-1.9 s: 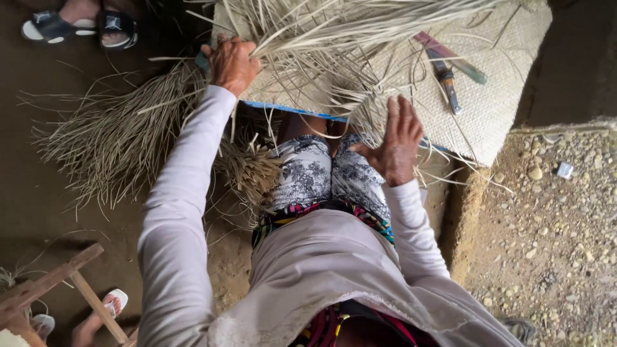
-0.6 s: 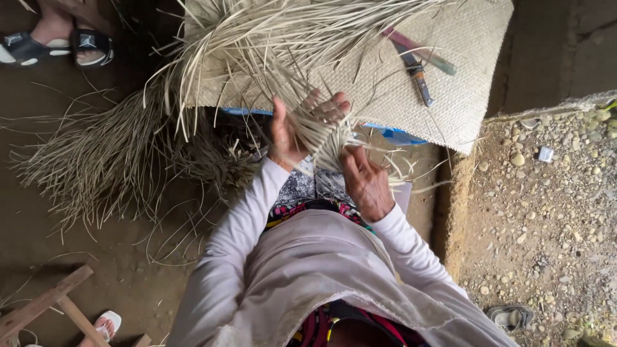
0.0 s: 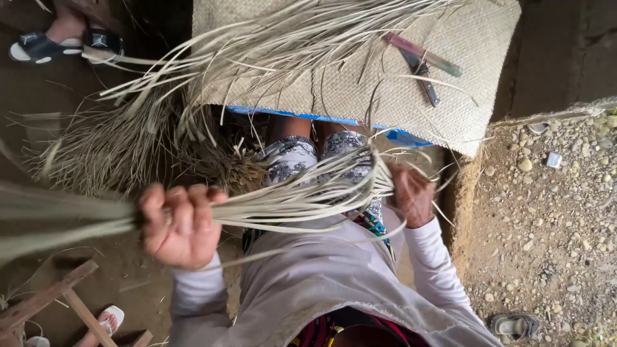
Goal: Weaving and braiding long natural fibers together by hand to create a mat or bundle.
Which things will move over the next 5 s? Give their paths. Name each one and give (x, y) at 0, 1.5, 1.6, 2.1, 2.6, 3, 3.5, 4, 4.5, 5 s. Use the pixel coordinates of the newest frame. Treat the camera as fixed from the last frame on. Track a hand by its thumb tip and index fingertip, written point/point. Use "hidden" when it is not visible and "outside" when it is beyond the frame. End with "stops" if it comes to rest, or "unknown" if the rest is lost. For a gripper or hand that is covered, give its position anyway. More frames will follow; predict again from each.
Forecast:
partly woven fiber piece: (371, 181) (349, 59) (336, 54) stops
long fiber strand: hidden hidden hidden hidden hidden hidden hidden hidden (150, 184) (239, 127)
left hand: (144, 211)/(155, 201) (153, 23)/(158, 33) (143, 43)/(131, 48) (160, 80)/(154, 56) (111, 118)/(96, 109) (26, 155)/(46, 144) (244, 174)/(247, 176) (190, 175)/(200, 170) (35, 197)/(40, 191) (235, 154)/(233, 144)
right hand: (394, 177)/(389, 162) (351, 100)/(383, 53) (358, 112)/(370, 86) (332, 148)/(322, 128) (308, 151)/(301, 132) (277, 147)/(271, 144) (325, 90)/(310, 91) (252, 138)/(237, 147) (240, 182)/(237, 193) (260, 130)/(254, 132)

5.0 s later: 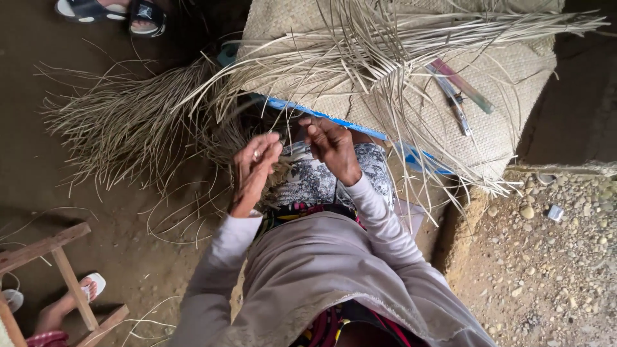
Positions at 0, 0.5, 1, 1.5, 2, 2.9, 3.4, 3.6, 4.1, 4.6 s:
long fiber strand: (287, 120) (270, 125) (281, 139) (301, 134) (311, 119) (328, 139) (352, 62) (393, 98) (384, 100) (398, 68)
left hand: (277, 145)/(275, 136) (306, 126)/(311, 118) (303, 137)/(330, 149) (254, 50)/(267, 49) (219, 6)/(222, 12) (199, 9)/(201, 19) unknown
right hand: (308, 128)/(301, 128) (303, 134)/(298, 132) (300, 148)/(304, 149) (354, 203)/(354, 196) (420, 229)/(419, 226) (444, 221)/(440, 216) (427, 149)/(423, 150) (400, 131)/(395, 134) (401, 100)/(403, 104) (415, 59)/(417, 66)

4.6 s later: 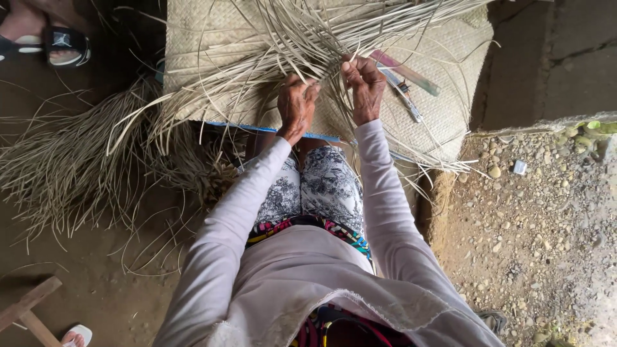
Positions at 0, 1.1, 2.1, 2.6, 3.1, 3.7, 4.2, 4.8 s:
partly woven fiber piece: (326, 66) (285, 93) (277, 98) (278, 95) (279, 96) (278, 99) (281, 87) (277, 86)
long fiber strand: (333, 72) (284, 104) (277, 104) (277, 102) (279, 102) (317, 88) hidden hidden
left hand: (315, 87)/(314, 82) (268, 113)/(265, 114) (262, 115)/(261, 115) (261, 109)/(261, 113) (264, 110)/(263, 108) (266, 111)/(271, 117) (274, 114)/(279, 115) (278, 122)/(281, 122)
right hand: (344, 64)/(348, 70) (293, 88)/(299, 94) (284, 85)/(290, 89) (288, 85)/(294, 88) (288, 83)/(294, 87) (409, 46)/(407, 50) (276, 114)/(273, 108) (271, 112)/(272, 107)

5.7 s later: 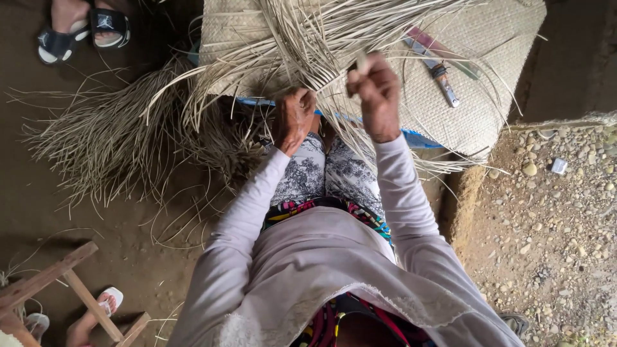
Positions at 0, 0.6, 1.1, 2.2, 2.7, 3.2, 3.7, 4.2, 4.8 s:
partly woven fiber piece: (320, 81) (323, 86) (317, 84) (314, 80) (317, 83) (325, 87) (329, 87) stops
right hand: (354, 80)/(356, 77) (325, 112)/(335, 116) (319, 94)/(324, 102) (311, 96)/(319, 93) (316, 111)/(321, 104) (332, 112)/(337, 117) (331, 112)/(334, 111) (330, 114)/(332, 108) (335, 115)/(336, 110)

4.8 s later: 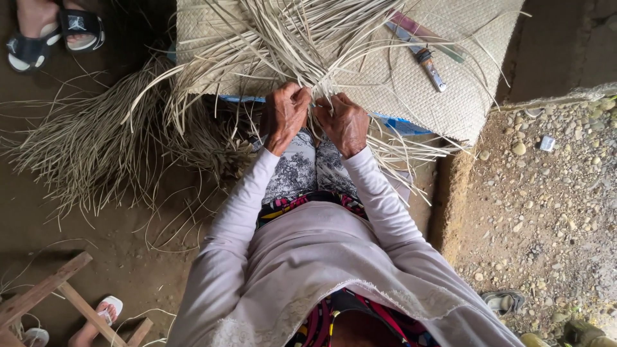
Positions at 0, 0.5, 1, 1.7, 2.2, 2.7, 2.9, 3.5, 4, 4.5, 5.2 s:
partly woven fiber piece: (314, 81) (316, 81) (307, 75) (305, 76) (304, 77) (307, 83) (311, 79) (314, 80) (302, 76) (304, 74) (311, 80)
left hand: (304, 90)/(302, 100) (306, 95)/(304, 102) (310, 95)/(310, 103) (303, 95)/(303, 99) (304, 96)/(303, 99) (300, 95)/(297, 107) (305, 95)/(303, 107) (308, 94)/(304, 104) (313, 92)/(306, 84) (307, 97)/(305, 101) (304, 95)/(301, 104)
right hand: (319, 108)/(320, 103) (315, 99)/(316, 115) (308, 90)/(307, 96) (307, 85)/(321, 88) (306, 87)/(309, 85) (304, 105)/(312, 101) (321, 98)/(324, 97) (316, 102)/(318, 107) (302, 93)/(323, 97) (303, 88)/(316, 87) (309, 107)/(316, 101)

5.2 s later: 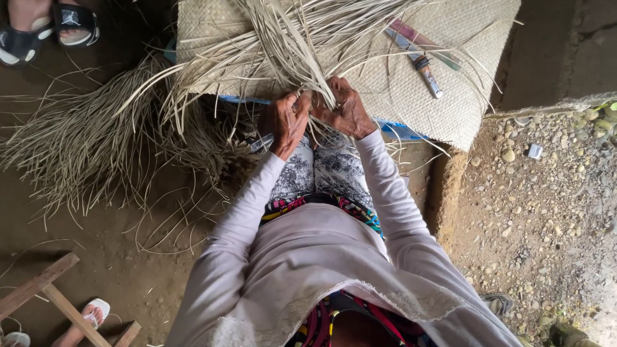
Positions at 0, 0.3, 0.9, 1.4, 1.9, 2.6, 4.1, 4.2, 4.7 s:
left hand: (304, 97)/(301, 107) (308, 95)/(304, 99) (307, 99)/(307, 99) (308, 102)/(307, 100) (313, 92)/(311, 95) (311, 96)/(308, 100) (322, 96)/(314, 102) (328, 88)/(319, 91) (314, 97)/(313, 100)
right hand: (310, 110)/(317, 103) (319, 96)/(321, 98) (319, 107)/(324, 112) (305, 96)/(314, 101) (311, 93)/(325, 93) (312, 106)/(321, 101) (319, 95)/(312, 91) (307, 102)/(306, 98) (312, 93)/(325, 92)

